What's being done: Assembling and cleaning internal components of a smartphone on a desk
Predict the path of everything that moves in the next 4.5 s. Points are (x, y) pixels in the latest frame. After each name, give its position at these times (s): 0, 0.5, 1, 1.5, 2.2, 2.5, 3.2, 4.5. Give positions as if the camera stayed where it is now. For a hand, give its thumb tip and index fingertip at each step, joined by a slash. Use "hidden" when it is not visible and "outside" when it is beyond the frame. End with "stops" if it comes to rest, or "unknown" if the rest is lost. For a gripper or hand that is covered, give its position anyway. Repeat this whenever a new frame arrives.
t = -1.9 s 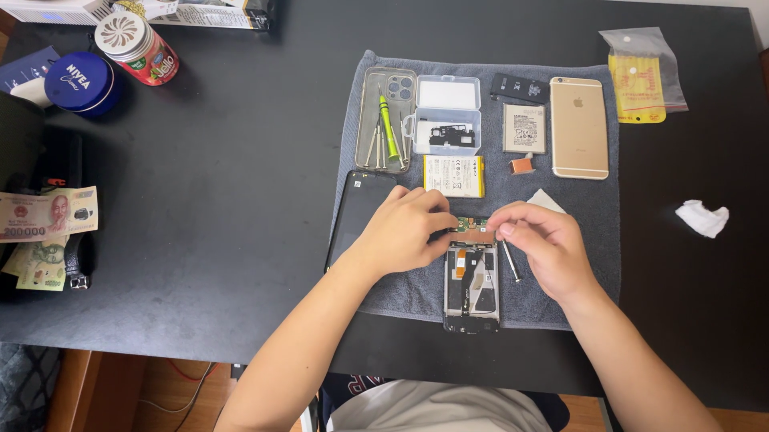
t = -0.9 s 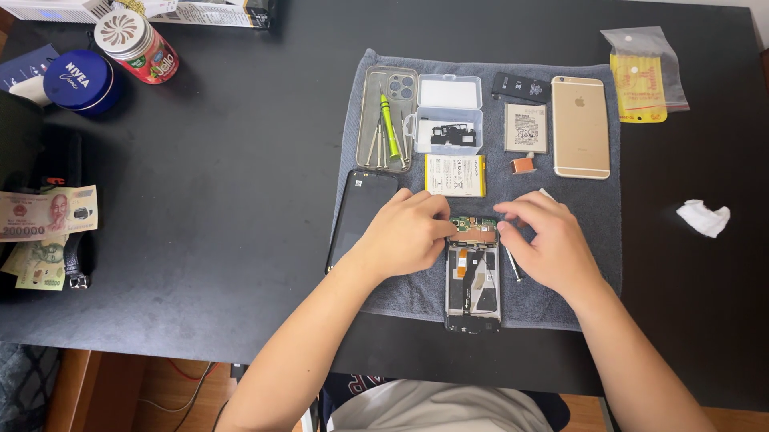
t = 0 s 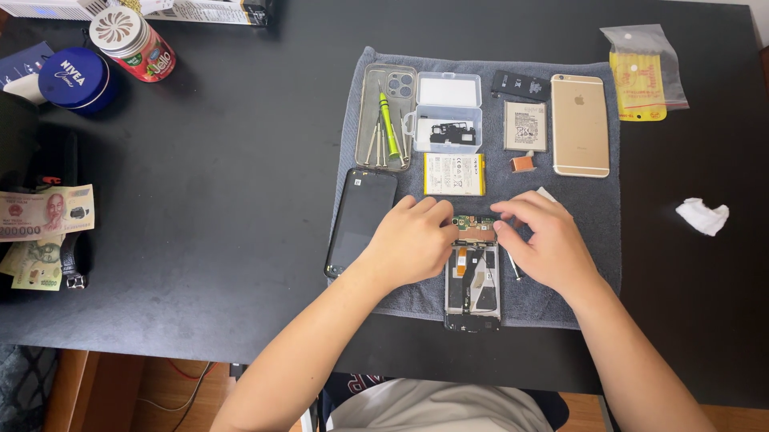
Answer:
right hand: (497, 224)/(491, 211) (500, 225)/(496, 209) (496, 240)/(498, 214) (506, 237)/(498, 224) (501, 238)/(479, 227) (509, 244)/(477, 233) stops

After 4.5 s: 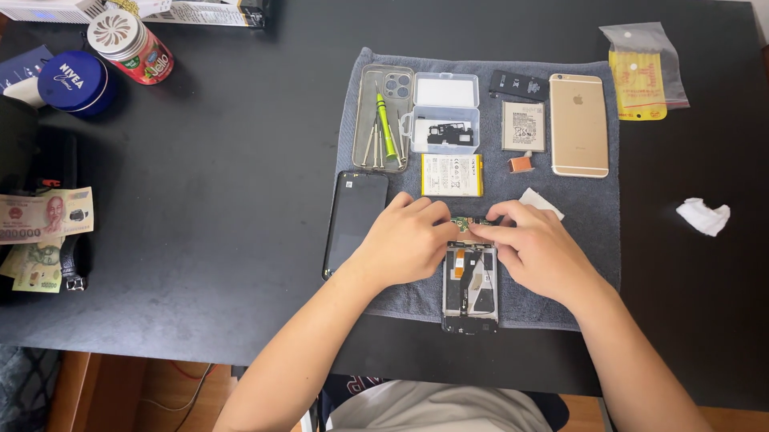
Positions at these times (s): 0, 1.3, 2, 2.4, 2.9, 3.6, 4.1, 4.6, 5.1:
left hand: (442, 238)/(446, 240) (457, 252)/(452, 252) (455, 251)/(447, 254) (455, 253)/(446, 257) (452, 256)/(457, 251) (454, 252)/(452, 255) (451, 255)/(453, 254) (454, 255)/(458, 252) (456, 253)/(463, 246)
right hand: (503, 245)/(475, 233) (488, 243)/(486, 241) stops

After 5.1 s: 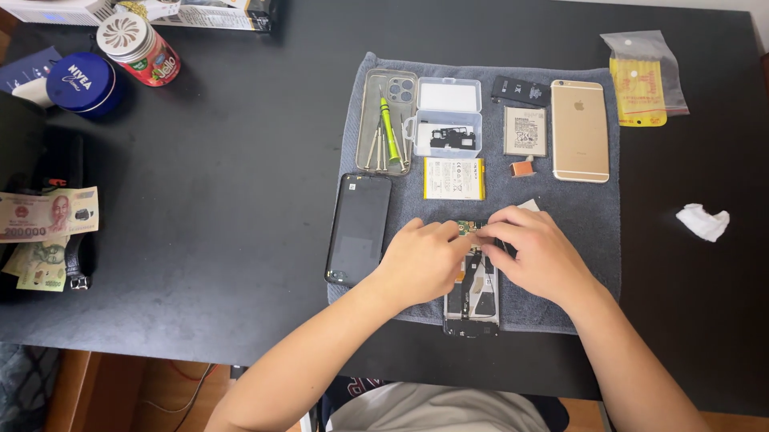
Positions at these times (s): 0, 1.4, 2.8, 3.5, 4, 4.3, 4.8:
left hand: (457, 256)/(464, 249) (455, 263)/(458, 253) (443, 250)/(447, 245) (445, 249)/(449, 245) (445, 250)/(449, 248) (445, 251)/(450, 249) (448, 253)/(463, 254)
right hand: (484, 248)/(480, 242) (484, 247)/(480, 239) (472, 253)/(469, 254) (476, 250)/(469, 255) (473, 251)/(468, 256) (475, 252)/(469, 254) (496, 251)/(492, 251)

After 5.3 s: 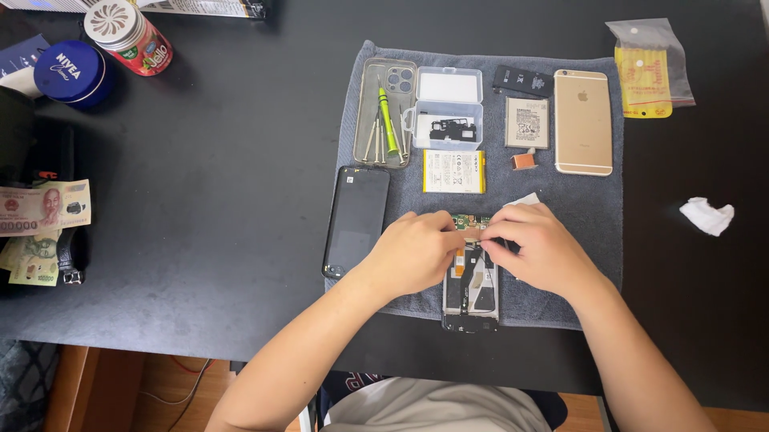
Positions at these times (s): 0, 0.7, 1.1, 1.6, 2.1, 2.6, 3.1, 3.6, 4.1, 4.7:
left hand: (447, 249)/(458, 249) (448, 251)/(456, 250) (449, 250)/(458, 250) (450, 251)/(456, 251) (449, 249)/(455, 252) (445, 253)/(449, 256) (449, 256)/(447, 259) (451, 258)/(448, 259) (445, 242)/(442, 220) (447, 242)/(451, 226)
right hand: (487, 242)/(485, 243) (493, 243)/(492, 250) (494, 243)/(489, 251) (488, 250)/(493, 260) (487, 252)/(490, 260) (489, 251)/(488, 257) (480, 255)/(490, 264) (479, 256)/(487, 264) (510, 228)/(509, 211) (508, 239)/(513, 244)

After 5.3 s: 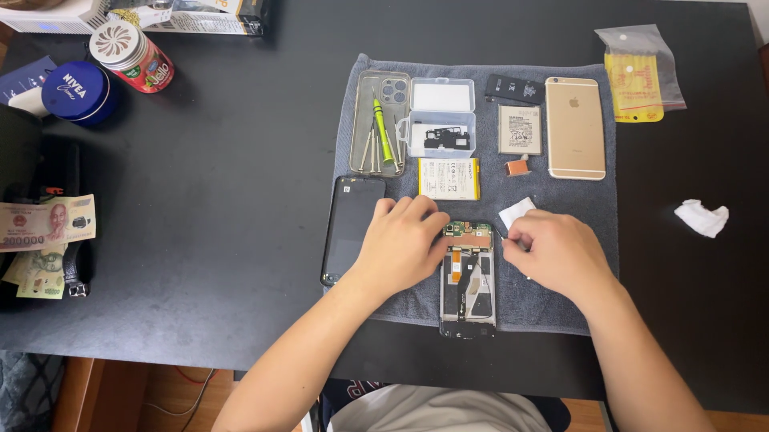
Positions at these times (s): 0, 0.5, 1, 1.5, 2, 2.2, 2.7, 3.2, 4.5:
black plastic motherboard cover: (447, 138) (447, 138) (447, 138) (444, 137) (455, 106) (461, 122) (451, 201) (460, 205) (477, 219)
left hand: (443, 241)/(443, 224) (444, 229)/(442, 220) (442, 233)/(439, 232) (443, 232)/(440, 234) (441, 229)/(437, 229) (440, 224)/(438, 222) (439, 209)/(445, 193) (440, 210)/(449, 209) (446, 227)/(462, 222)
right hand: (509, 243)/(517, 249) (474, 172)/(476, 173) (459, 145)/(454, 127) (460, 148)/(457, 130) (480, 120)/(476, 117) (481, 128)/(477, 124) (474, 196)/(470, 198) (493, 209)/(498, 191) (485, 234)/(503, 199)

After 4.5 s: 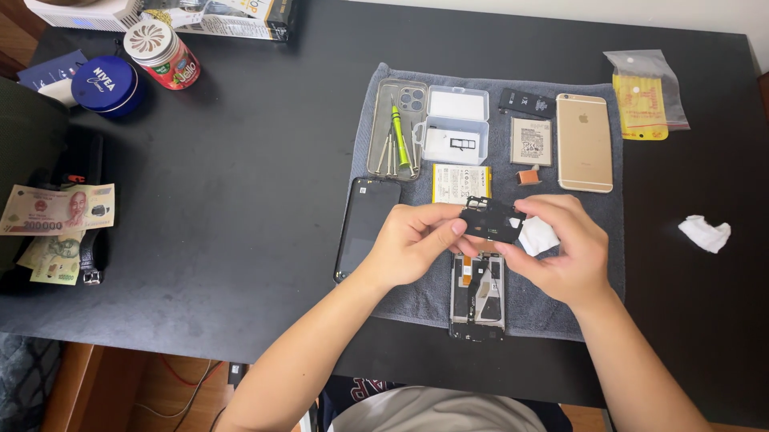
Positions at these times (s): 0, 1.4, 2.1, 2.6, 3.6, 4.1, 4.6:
black plastic motherboard cover: (491, 221) (477, 240) stops
left hand: (463, 226)/(479, 222) (459, 257)/(462, 233) (460, 254)/(460, 237) (462, 252)/(470, 230) (462, 253)/(467, 231) (458, 252)/(456, 234) (458, 253)/(461, 246)
right hand: (500, 235)/(519, 201) (500, 263)/(492, 231) (503, 259)/(499, 241) (497, 257)/(494, 248) (502, 255)/(493, 234) stops

